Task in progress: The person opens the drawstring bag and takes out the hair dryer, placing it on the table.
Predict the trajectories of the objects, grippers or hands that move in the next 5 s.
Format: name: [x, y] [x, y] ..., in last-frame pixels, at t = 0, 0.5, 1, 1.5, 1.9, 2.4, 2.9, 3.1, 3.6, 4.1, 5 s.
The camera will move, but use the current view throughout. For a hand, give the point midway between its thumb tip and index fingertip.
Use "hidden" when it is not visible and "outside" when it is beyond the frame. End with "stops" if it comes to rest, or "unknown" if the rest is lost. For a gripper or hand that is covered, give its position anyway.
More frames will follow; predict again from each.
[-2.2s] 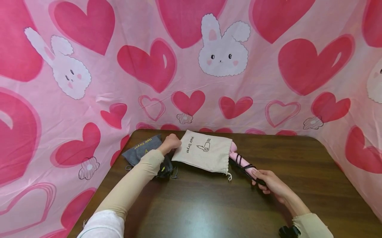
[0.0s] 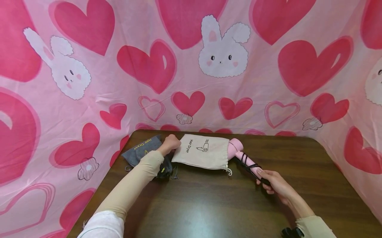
pink hair dryer with black cord: [240, 155] [242, 154] [244, 153] [247, 153] [249, 153] [251, 152] [255, 152] [258, 152] [265, 151] [271, 149] [274, 149]
left hand: [176, 145] [176, 145] [177, 145] [177, 146] [177, 147] [178, 148] [178, 148] [178, 148] [180, 149] [185, 150] [197, 160]
right hand: [258, 175] [259, 175] [262, 174] [264, 174] [266, 175] [269, 174] [273, 175] [275, 175] [282, 175] [287, 173] [288, 171]

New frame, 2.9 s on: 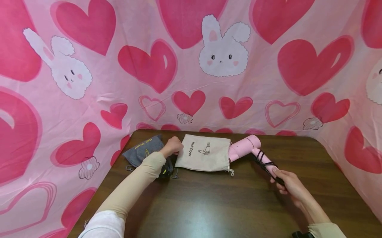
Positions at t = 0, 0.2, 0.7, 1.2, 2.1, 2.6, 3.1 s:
pink hair dryer with black cord: [255, 151] [258, 151] [265, 150] [271, 148] [274, 148] [279, 148] [284, 148]
left hand: [178, 147] [179, 147] [180, 149] [186, 150] [197, 160] [200, 161] [200, 163]
right hand: [273, 174] [275, 174] [282, 174] [287, 173] [289, 170] [292, 169] [296, 168]

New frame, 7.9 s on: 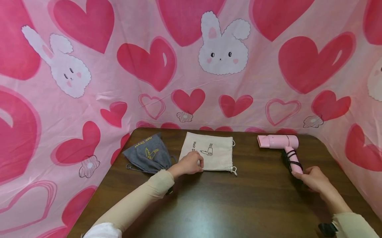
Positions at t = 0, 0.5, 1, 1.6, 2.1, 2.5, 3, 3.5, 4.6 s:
cream drawstring bag: [208, 152] [208, 152] [208, 152] [207, 151] [208, 152] [209, 152] [211, 152] [212, 153] [216, 151]
left hand: [203, 171] [202, 166] [200, 169] [201, 172] [201, 173] [202, 173] [204, 172] [207, 172] [212, 173]

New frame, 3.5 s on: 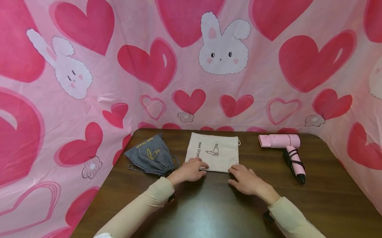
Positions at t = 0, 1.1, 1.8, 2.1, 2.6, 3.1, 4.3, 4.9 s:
cream drawstring bag: [213, 153] [217, 151] [218, 151] [219, 150] [221, 149] [223, 147] [226, 145] [227, 146]
left hand: [208, 172] [213, 173] [215, 171] [216, 171] [218, 170] [221, 169] [226, 166] [227, 167]
right hand: [229, 178] [232, 175] [234, 175] [235, 174] [237, 172] [238, 170] [241, 178] [241, 185]

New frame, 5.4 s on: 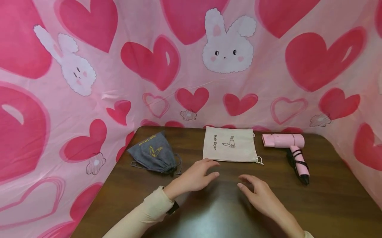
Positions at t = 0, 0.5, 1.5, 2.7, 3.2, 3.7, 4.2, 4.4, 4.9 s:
left hand: [220, 171] [200, 168] [171, 172] [153, 172] [152, 174] [153, 174] [154, 172] [154, 172] [158, 171]
right hand: [239, 183] [229, 180] [217, 172] [204, 164] [199, 160] [189, 160] [176, 163] [174, 165] [174, 166]

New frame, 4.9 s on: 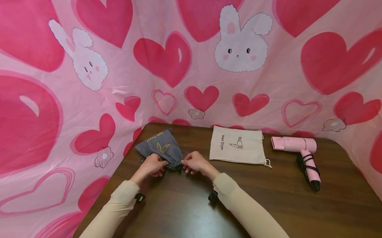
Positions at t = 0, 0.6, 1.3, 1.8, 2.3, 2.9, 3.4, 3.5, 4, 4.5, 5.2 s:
gray drawstring bag: [161, 149] [162, 149] [167, 149] [172, 149] [177, 148] stops
left hand: [164, 168] [166, 167] [171, 167] [175, 168] [179, 168] [178, 170] [175, 170] [177, 173] [183, 175] stops
right hand: [181, 164] [183, 164] [188, 166] [192, 169] [197, 169] stops

